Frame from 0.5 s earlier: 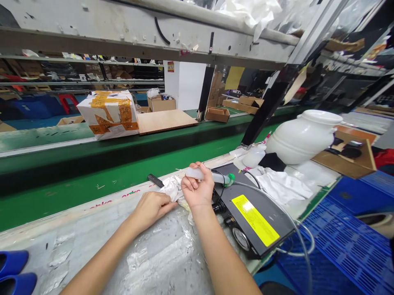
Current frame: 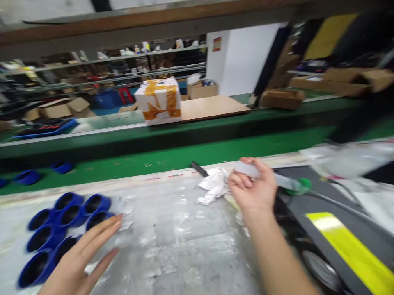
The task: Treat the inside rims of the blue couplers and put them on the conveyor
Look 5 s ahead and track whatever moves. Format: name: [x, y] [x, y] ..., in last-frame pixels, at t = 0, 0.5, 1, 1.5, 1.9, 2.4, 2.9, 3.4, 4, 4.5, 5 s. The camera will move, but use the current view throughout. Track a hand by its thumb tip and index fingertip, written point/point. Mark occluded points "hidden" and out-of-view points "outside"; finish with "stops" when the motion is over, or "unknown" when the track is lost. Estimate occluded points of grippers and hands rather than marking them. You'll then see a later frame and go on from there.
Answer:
clear glue syringe with green cap: [270, 176] [247, 179] [236, 206] [198, 235] [194, 246] [187, 253] [188, 256] [183, 247] [188, 249] [185, 244] [188, 246]
blue coupler: [99, 221] [101, 223] [157, 209] [152, 215] [152, 215] [150, 215] [148, 215] [146, 219] [146, 224] stops
left hand: [106, 250]/[115, 226] [111, 224]/[115, 213] [164, 222]/[163, 194] [162, 225]/[163, 205] [164, 225]/[163, 205] [163, 226]/[162, 206] [163, 227]/[163, 207] [163, 235]/[166, 212] [162, 236]/[167, 215] [164, 238]/[167, 218] [163, 242]/[169, 218]
right hand: [250, 157]/[254, 161] [221, 167]/[227, 167] [183, 199]/[193, 198] [165, 215]/[171, 215] [164, 221]/[166, 222] [158, 228]/[158, 230] [152, 235]/[151, 234] [145, 229]/[152, 229] [149, 230]/[151, 227] [150, 220]/[156, 220] [154, 219]/[160, 220]

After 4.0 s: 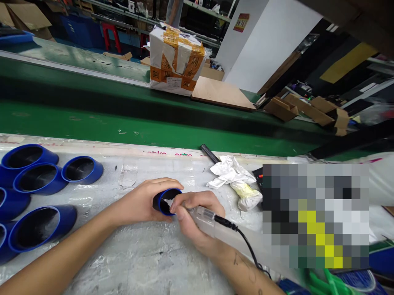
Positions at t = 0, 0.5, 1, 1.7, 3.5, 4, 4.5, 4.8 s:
clear glue syringe with green cap: [243, 240] [248, 237] [254, 239] [260, 244] hidden hidden [256, 211] [249, 223]
blue coupler: [168, 202] [168, 202] [170, 203] [171, 201] [85, 102] [46, 111] stops
blue coupler: [82, 170] [82, 170] [82, 170] [82, 170] [82, 170] [86, 172] [174, 188] [172, 189]
left hand: [175, 214]/[184, 195] [177, 217]/[184, 197] [174, 220]/[185, 198] [172, 220]/[183, 196] [109, 116]/[103, 108] [96, 174]/[96, 153] [174, 203]/[179, 175] [176, 205]/[178, 179]
right hand: [175, 210]/[186, 209] [183, 201]/[195, 203] [190, 200]/[201, 203] [193, 202]/[204, 204] unknown

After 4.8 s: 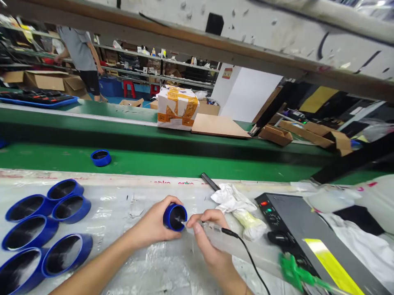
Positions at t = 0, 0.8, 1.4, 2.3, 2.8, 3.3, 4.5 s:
clear glue syringe with green cap: [243, 248] [249, 256] [249, 260] [244, 261] [243, 261] [245, 262] [255, 259]
blue coupler: [175, 217] [176, 219] [176, 220] [176, 222] [177, 227] stops
left hand: [180, 235]/[181, 208] [182, 231]/[187, 211] [184, 233]/[186, 212] [185, 237]/[188, 215] [186, 243]/[191, 219] [185, 244]/[192, 224] [182, 248]/[193, 226]
right hand: [198, 221]/[203, 223] [199, 221]/[205, 224] [197, 228]/[202, 231] [185, 234]/[193, 235] [184, 235]/[192, 235] [185, 231]/[192, 232] [199, 221]/[207, 223]

